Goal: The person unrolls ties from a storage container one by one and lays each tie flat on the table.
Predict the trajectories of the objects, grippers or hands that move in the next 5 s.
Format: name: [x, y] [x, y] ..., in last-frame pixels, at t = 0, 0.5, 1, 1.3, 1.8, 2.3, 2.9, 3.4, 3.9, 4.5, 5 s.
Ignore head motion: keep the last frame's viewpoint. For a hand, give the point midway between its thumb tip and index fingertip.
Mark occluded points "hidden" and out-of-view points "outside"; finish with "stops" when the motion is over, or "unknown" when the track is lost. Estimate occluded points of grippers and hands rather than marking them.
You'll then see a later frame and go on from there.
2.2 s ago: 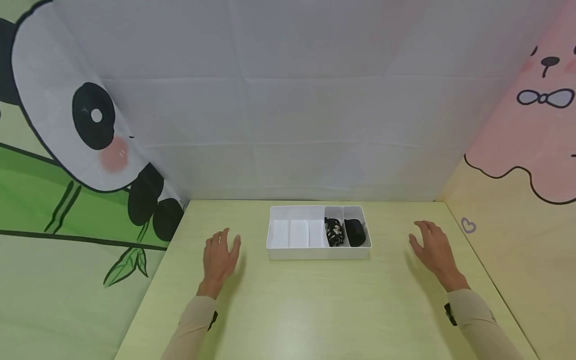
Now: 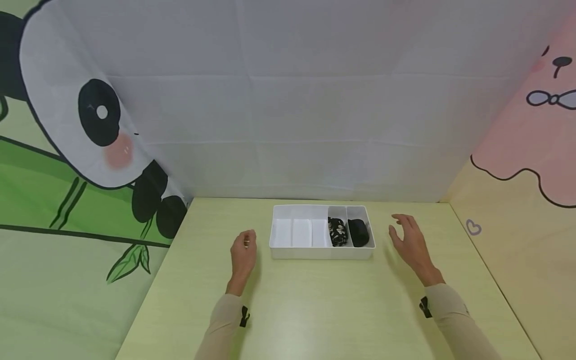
left hand: [246, 231] [252, 232] [258, 233] [260, 234] stops
right hand: [382, 222] [374, 220] [368, 219] [363, 220] [355, 222] [348, 225] [345, 230] stops

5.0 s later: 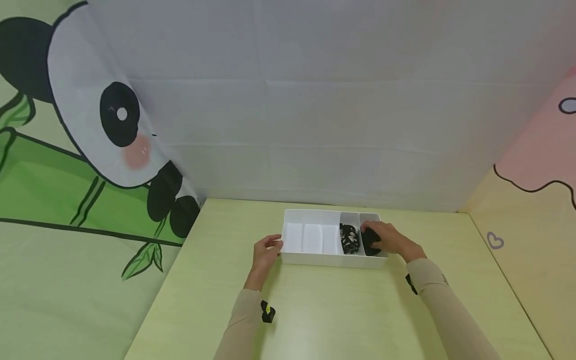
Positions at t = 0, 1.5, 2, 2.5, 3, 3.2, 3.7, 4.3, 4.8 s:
right hand: [357, 238] [358, 238] [360, 237] [360, 235] [362, 233] [361, 232] [364, 230] [366, 232] [368, 234]

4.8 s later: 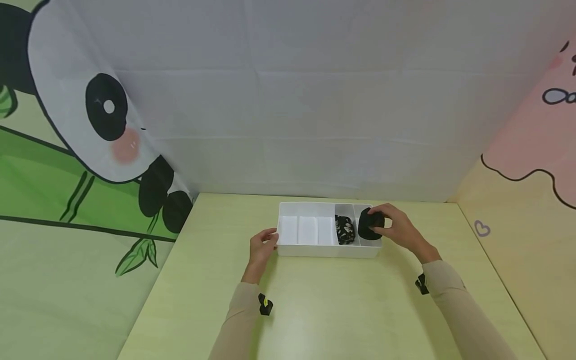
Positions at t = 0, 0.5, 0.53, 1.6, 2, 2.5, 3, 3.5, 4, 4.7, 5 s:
plain black tie: [371, 224] [371, 228] [371, 228] [362, 238] [359, 239] [352, 242] [345, 246] [336, 251] [325, 256] [313, 259] [309, 260]
right hand: [361, 222] [361, 227] [361, 227] [354, 235] [351, 237] [344, 240] [337, 244] [327, 249] [317, 256] [305, 260] [301, 260]

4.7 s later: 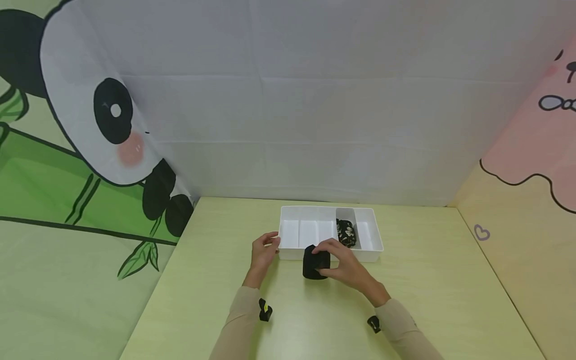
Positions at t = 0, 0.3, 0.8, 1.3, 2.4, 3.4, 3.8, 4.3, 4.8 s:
plain black tie: [316, 262] [311, 263] [305, 265] [299, 267] [289, 271] [274, 272] [268, 274] [260, 277] [253, 278]
left hand: [272, 236] [271, 236] [271, 236] [271, 238] [259, 249] [248, 262] [244, 266] [240, 271] [236, 272]
right hand: [307, 262] [303, 263] [296, 264] [291, 266] [278, 267] [262, 268] [256, 270] [247, 273] [240, 273]

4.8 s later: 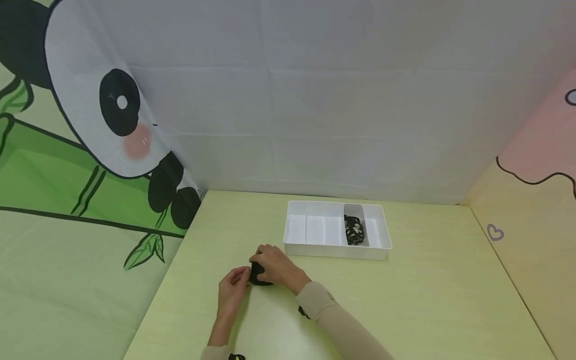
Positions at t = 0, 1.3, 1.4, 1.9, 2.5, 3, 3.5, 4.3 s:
plain black tie: [259, 273] [244, 274] [243, 275] [238, 277] [240, 277] [244, 277] [248, 276] [253, 276]
left hand: [242, 267] [230, 269] [228, 269] [219, 273] [223, 271] [226, 273] stops
right hand: [246, 268] [234, 271] [234, 271] [229, 274] [230, 273] [234, 272] [241, 270] [250, 270]

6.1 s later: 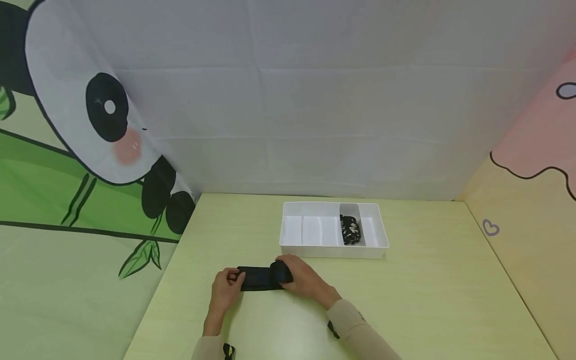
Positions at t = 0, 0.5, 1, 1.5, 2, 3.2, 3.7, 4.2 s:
plain black tie: [265, 277] [267, 278] [270, 277] [273, 277] [275, 278] [280, 278] [282, 278] [285, 278]
right hand: [271, 270] [276, 270] [280, 270] [285, 271] [289, 271] [300, 272] [306, 272] [310, 272]

